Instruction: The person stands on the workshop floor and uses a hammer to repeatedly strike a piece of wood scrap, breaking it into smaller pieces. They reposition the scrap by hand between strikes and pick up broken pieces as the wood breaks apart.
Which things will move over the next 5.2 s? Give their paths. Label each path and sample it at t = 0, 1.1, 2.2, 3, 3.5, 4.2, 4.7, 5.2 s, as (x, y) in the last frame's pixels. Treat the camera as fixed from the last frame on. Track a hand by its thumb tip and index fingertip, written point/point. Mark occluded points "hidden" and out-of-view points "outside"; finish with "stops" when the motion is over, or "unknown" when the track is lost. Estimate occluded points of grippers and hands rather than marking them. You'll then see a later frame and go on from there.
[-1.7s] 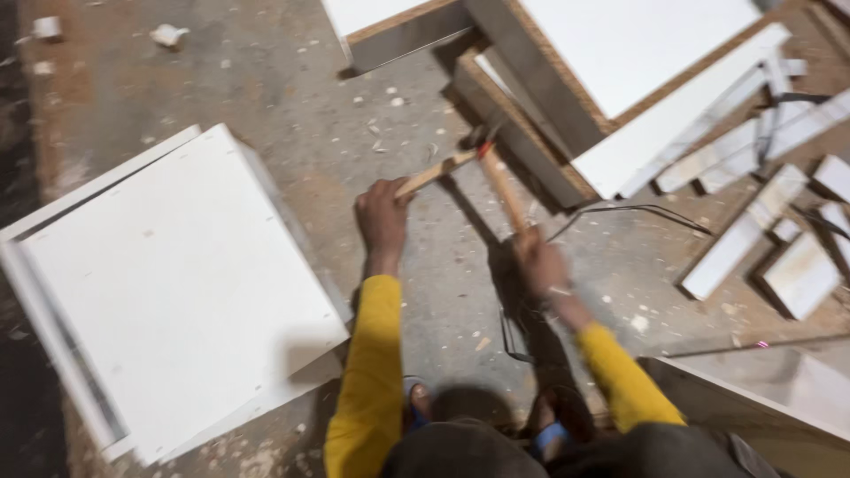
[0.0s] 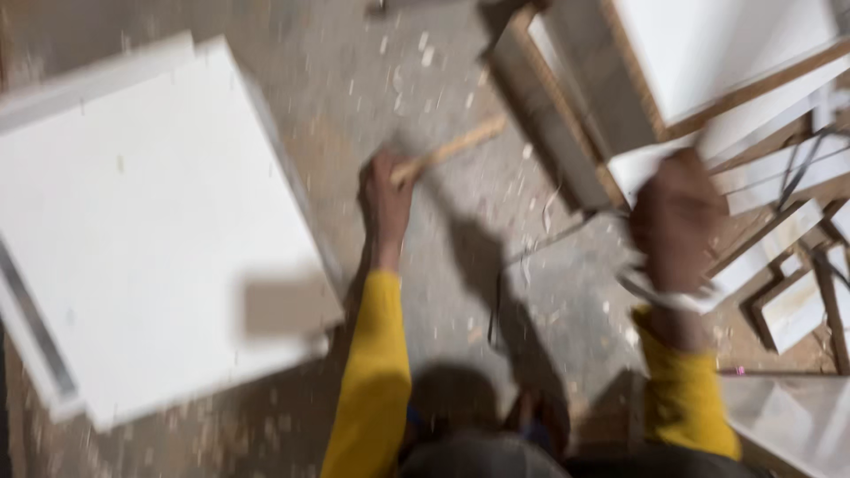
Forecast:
wooden-handled hammer: (693, 149) (720, 145) (681, 135) (570, 217) (820, 252) (483, 181) (504, 195) (557, 211)
brown particleboard scrap: (449, 149) (457, 137) (462, 136) stops
left hand: (416, 177)/(390, 151) (420, 165)/(400, 148) (422, 164)/(397, 142) (424, 162)/(401, 146) (427, 159)/(404, 140) stops
right hand: (665, 182)/(646, 212) (667, 208)/(653, 228) (647, 175)/(653, 152) (537, 216)/(554, 209) (656, 208)/(635, 205) (500, 229)/(509, 221) (499, 237)/(511, 229) (554, 212)/(557, 196)

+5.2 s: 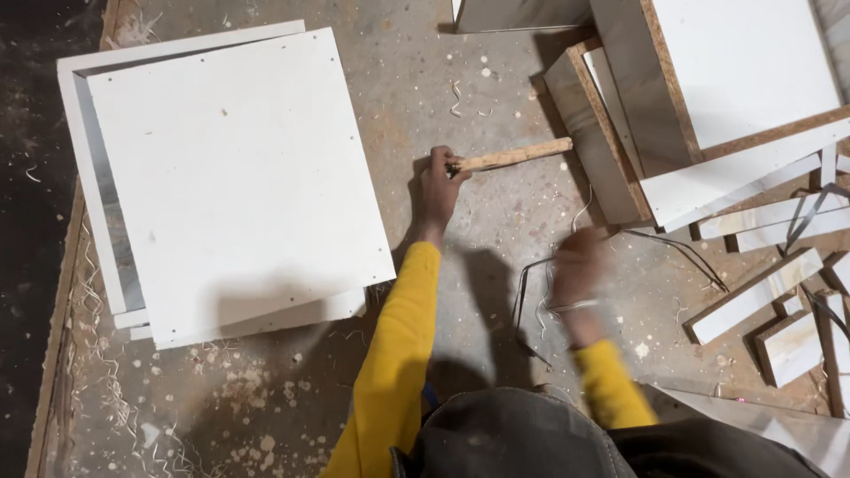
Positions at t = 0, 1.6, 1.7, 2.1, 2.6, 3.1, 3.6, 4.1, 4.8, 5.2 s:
wooden-handled hammer: (584, 232) (800, 238) (593, 247) (798, 183) (803, 185) (840, 170) (632, 146) (550, 198) (556, 242) (554, 202)
left hand: (472, 168)/(454, 150) (454, 171)/(444, 147) (453, 171)/(444, 143) (447, 171)/(443, 138) (446, 172)/(442, 141) (449, 172)/(447, 150) (446, 169)/(446, 148) (450, 171)/(447, 148) (457, 183)/(453, 159) (453, 184)/(454, 162)
right hand: (581, 232)/(586, 218) (649, 247)/(651, 244) (572, 249)/(580, 244) (621, 226)/(621, 223) (639, 230)/(649, 217) (709, 214)/(705, 197) (603, 231)/(602, 236) (535, 259)/(546, 264) (542, 294)/(552, 288) (550, 249)/(554, 245)

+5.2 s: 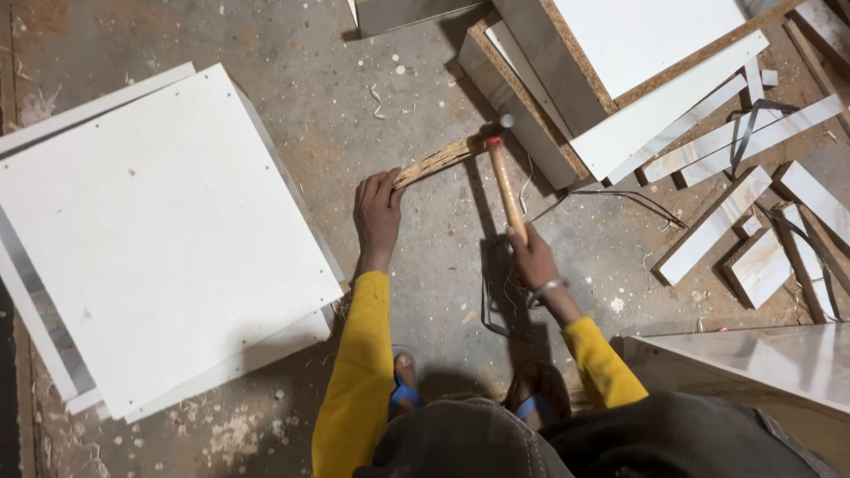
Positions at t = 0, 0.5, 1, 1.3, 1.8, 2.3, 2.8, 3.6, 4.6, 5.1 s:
wooden-handled hammer: (505, 183) (490, 184) (473, 191) (716, 138) (563, 110) (499, 225) (494, 255) (483, 220) (573, 181) (524, 204)
brown particleboard scrap: (442, 158) (445, 153) (443, 151) (448, 152) (451, 160) (451, 163) (457, 158) (452, 186) (467, 182) (457, 183)
left hand: (402, 190)/(397, 169) (400, 189)/(396, 168) (403, 188)/(398, 168) (402, 189)/(393, 162) (397, 192)/(391, 162) (392, 192)/(399, 169) (431, 204)/(422, 180) (406, 206)/(408, 186) (406, 208)/(418, 191) (409, 204)/(414, 189)
right hand: (511, 230)/(515, 225) (503, 231)/(511, 236) (486, 239)/(500, 245) (572, 206)/(561, 205) (537, 217)/(537, 230) (497, 287)/(501, 292) (489, 308)/(490, 320) (495, 269)/(508, 268) (533, 261)/(539, 265) (528, 275)/(535, 280)

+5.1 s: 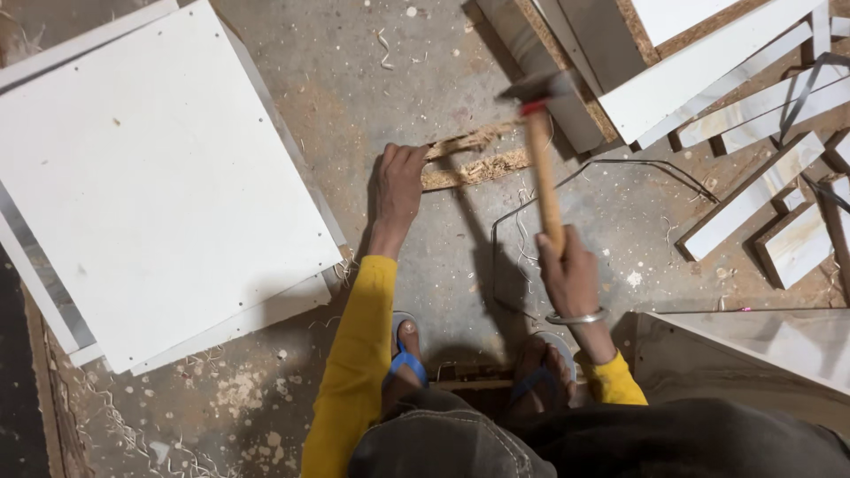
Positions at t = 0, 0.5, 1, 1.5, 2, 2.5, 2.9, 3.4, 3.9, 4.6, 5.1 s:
wooden-handled hammer: (542, 162) (515, 189) (505, 185) (583, 185) (606, 109) (556, 140) (527, 172) (688, 144) (616, 150) (529, 180) (598, 186)
right hand: (543, 238)/(550, 244) (525, 245)/(538, 248) (509, 239)/(526, 239) (545, 223)/(547, 217) (567, 204)/(571, 211) (550, 215)/(557, 219) (540, 223)/(551, 216) (596, 216)/(593, 219) (569, 223)/(571, 226) (541, 226)/(554, 222) (558, 227)/(561, 224)

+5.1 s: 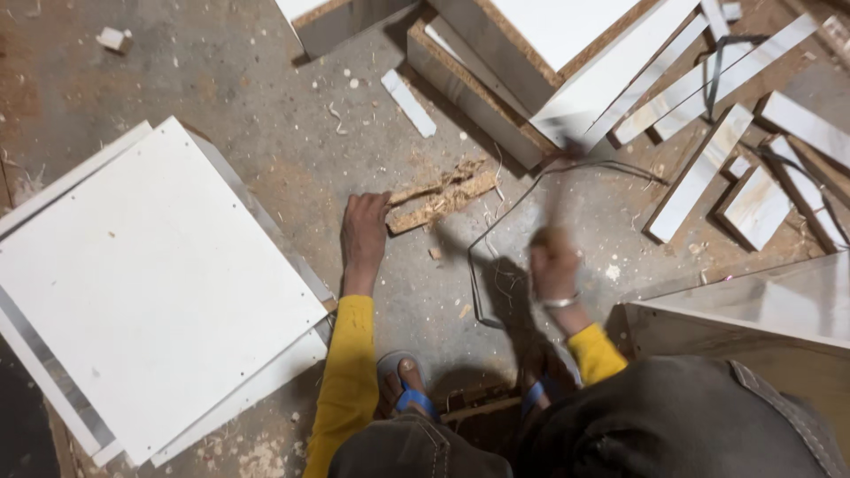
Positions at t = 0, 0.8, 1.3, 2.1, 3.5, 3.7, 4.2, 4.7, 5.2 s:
wooden-handled hammer: (558, 197) (499, 203) (492, 222) (544, 148) (530, 216) (494, 219) (520, 237) (509, 254) (512, 246)
brown particleboard scrap: (434, 183) (428, 186) (433, 175) (434, 183) (431, 184) (430, 191) (428, 191) (421, 196) (421, 195)
left hand: (386, 208)/(388, 193) (385, 205)/(389, 189) (385, 202)/(388, 188) (385, 209)/(392, 191) (384, 158)/(390, 156) (387, 156)/(392, 156) (381, 165)/(385, 160) stops
right hand: (531, 242)/(534, 238) (513, 261)/(525, 254) (506, 268)/(516, 262) (530, 235)/(535, 231) (531, 263)/(536, 257) (523, 269)/(534, 266) (543, 287)/(549, 280) (546, 293)/(555, 283) (557, 285)/(560, 276)

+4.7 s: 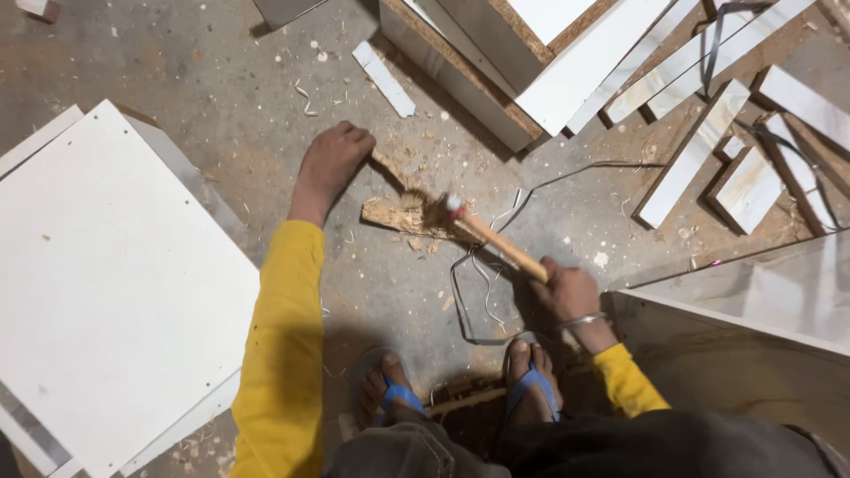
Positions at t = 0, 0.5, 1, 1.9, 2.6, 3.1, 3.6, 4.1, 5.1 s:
wooden-handled hammer: (494, 239) (497, 230) (588, 219) (480, 209) (662, 152) (500, 211) (480, 247) (505, 238) (641, 155)
brown particleboard scrap: (401, 179) (401, 179) (414, 183) (409, 186) (417, 188) (411, 184) (406, 175) (415, 184) (420, 190)
left hand: (360, 150)/(362, 148) (361, 151)/(365, 148) (360, 149)/(369, 144) (362, 151)/(370, 146) (367, 151)/(375, 147) (364, 149)/(375, 143) (366, 150)/(375, 144) (365, 150)/(378, 144) (372, 153)/(384, 147)
right hand: (532, 278)/(541, 268) (543, 271)/(547, 261) (545, 249)/(554, 251) (526, 274)/(531, 266) (582, 238)/(583, 240) (526, 276)/(532, 264) (514, 290)/(522, 273) (531, 272)/(538, 265) (581, 253)/(585, 260)

